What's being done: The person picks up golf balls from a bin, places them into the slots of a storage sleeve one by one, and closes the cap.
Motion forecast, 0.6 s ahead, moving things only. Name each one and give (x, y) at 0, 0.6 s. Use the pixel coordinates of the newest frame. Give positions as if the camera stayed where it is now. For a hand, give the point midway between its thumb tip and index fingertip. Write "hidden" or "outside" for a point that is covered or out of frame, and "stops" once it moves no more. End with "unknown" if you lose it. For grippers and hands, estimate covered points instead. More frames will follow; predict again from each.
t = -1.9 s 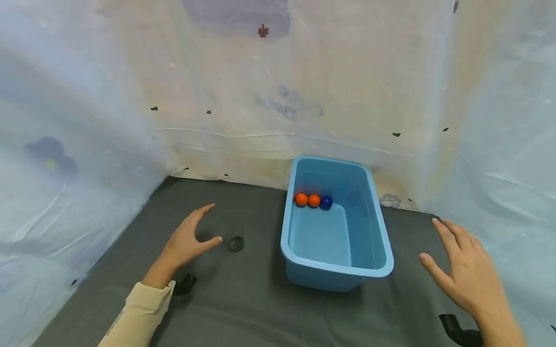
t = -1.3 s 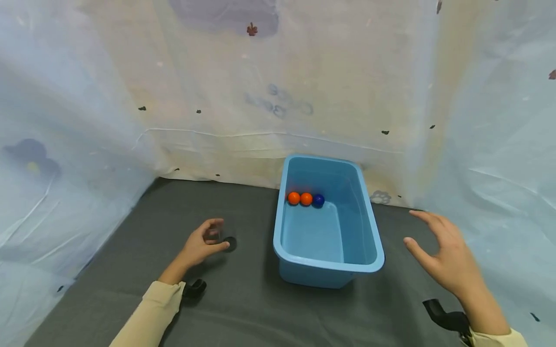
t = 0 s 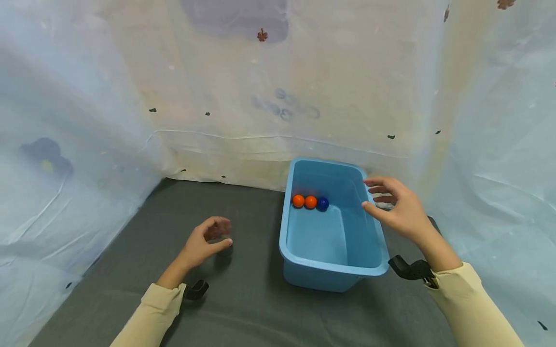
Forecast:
right hand: (361, 194) (333, 174)

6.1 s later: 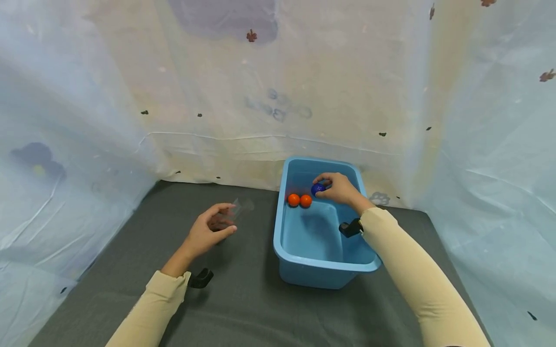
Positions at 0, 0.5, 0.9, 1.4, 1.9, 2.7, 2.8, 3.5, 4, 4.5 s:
clear plastic storage sleeve: (230, 215) (235, 214) (238, 212) (241, 213) (243, 213) (248, 215) stops
blue golf ball: (318, 190) (318, 190) (313, 190) (301, 191) (286, 193) (272, 202) (271, 203) (269, 206) stops
left hand: (230, 218) (232, 218) (234, 217) (237, 216) (239, 217) (245, 218) stops
right hand: (312, 190) (311, 190) (306, 191) (295, 192) (279, 193) (265, 203) (264, 204) (261, 207) stops

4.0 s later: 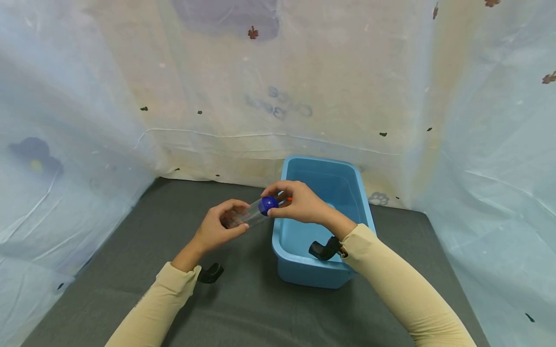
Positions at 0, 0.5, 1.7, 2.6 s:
blue golf ball: (268, 205) (266, 207) (227, 223) (225, 223)
right hand: (261, 206) (259, 208) (273, 195) (287, 182)

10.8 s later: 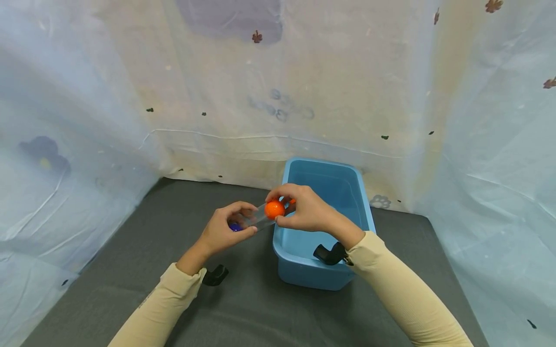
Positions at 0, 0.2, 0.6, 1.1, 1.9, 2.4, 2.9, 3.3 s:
orange golf ball: hidden (274, 209) (274, 211) (274, 213) (248, 225) (247, 225) (243, 225) (242, 224)

